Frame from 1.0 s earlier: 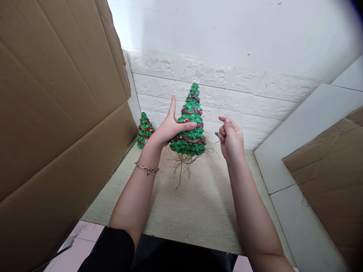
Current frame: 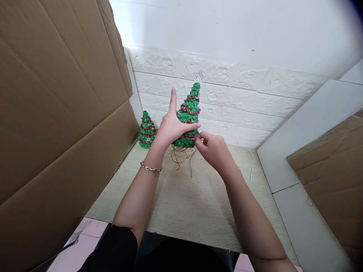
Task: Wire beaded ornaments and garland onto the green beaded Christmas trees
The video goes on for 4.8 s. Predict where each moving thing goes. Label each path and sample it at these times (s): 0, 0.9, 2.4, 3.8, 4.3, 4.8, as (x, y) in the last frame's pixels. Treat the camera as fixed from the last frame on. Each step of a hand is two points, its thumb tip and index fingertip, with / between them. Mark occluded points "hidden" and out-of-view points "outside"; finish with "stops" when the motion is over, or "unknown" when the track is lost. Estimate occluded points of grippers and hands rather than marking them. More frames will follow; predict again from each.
left hand: (197, 127)/(172, 87) (198, 122)/(165, 90) (196, 122)/(163, 98) (197, 123)/(166, 97) (195, 121)/(162, 95) (200, 127)/(173, 98)
right hand: (198, 139)/(201, 146) (202, 137)/(192, 133) (199, 140)/(197, 139) (201, 145)/(198, 138) (216, 142)/(210, 141) (202, 145)/(202, 141)

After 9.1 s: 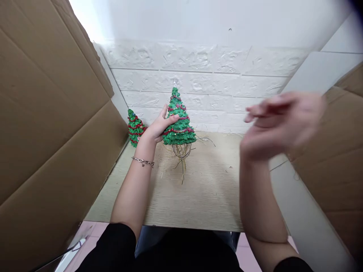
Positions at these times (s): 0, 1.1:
green beaded Christmas tree with star topper: (178, 121) (240, 124)
left hand: (182, 115)/(172, 103) (254, 125)/(228, 108)
right hand: (302, 97)/(284, 103) (252, 149)/(247, 148)

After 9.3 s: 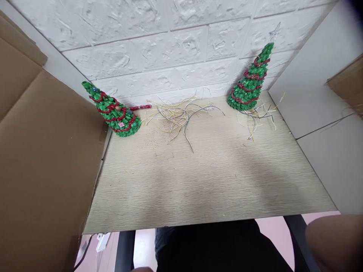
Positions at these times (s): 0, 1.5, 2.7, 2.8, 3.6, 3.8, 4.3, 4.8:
green beaded Christmas tree without topper: (115, 113) (115, 113) (114, 113) (113, 113) (176, 123) (170, 118) (121, 130) (136, 125)
clear beaded ornament with blue and yellow wires: hidden hidden hidden hidden hidden hidden (198, 89) (222, 53)

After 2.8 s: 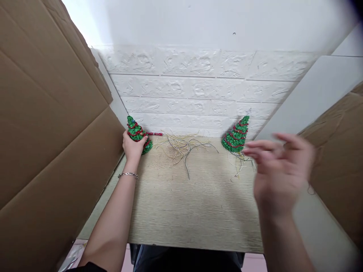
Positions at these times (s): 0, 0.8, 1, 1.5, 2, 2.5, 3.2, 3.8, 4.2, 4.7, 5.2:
green beaded Christmas tree without topper: (138, 135) (182, 152) (179, 148) (144, 150) (154, 149) (176, 151) (183, 152) (180, 155) stops
clear beaded ornament with blue and yellow wires: hidden hidden hidden (202, 131) (218, 117) (218, 119) (213, 118) (198, 119) (203, 130) (189, 126) (196, 125)
left hand: (146, 138)/(129, 130) (188, 155)/(178, 139) (185, 153)/(175, 136) (151, 151)/(136, 137) (160, 154)/(151, 138) (181, 155)/(171, 139) (189, 146)/(176, 128) (192, 113)/(198, 118) (197, 117)/(196, 129) (170, 97)/(184, 110) (180, 103)/(169, 97)
right hand: (253, 152)/(263, 136) (206, 145)/(201, 142) (209, 142)/(202, 139) (207, 123)/(204, 122) (227, 108)/(223, 108) (228, 113)/(226, 110) (220, 119)/(217, 129) (194, 130)/(186, 139) (202, 115)/(190, 135) (204, 129)/(199, 131) (211, 122)/(208, 126)

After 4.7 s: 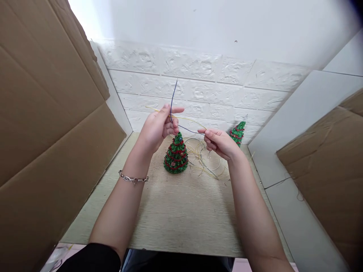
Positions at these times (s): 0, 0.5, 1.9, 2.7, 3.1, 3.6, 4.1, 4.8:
clear beaded ornament with blue and yellow wires: (187, 127) (195, 126) (214, 119) (213, 121) (209, 138) (199, 143) (229, 135) (214, 145)
left hand: (171, 96)/(183, 111) (180, 103)/(169, 97) (182, 123)/(182, 127) (183, 122)/(182, 126) (198, 132)/(202, 134) (199, 132)/(197, 138) (194, 131)/(193, 136) (201, 137)/(198, 142)
right hand: (203, 131)/(197, 133) (210, 124)/(206, 128) (249, 113)/(242, 122) (242, 113)/(240, 122) (201, 129)/(200, 126) (198, 130)/(195, 134) (212, 119)/(212, 125) (198, 132)/(198, 137)

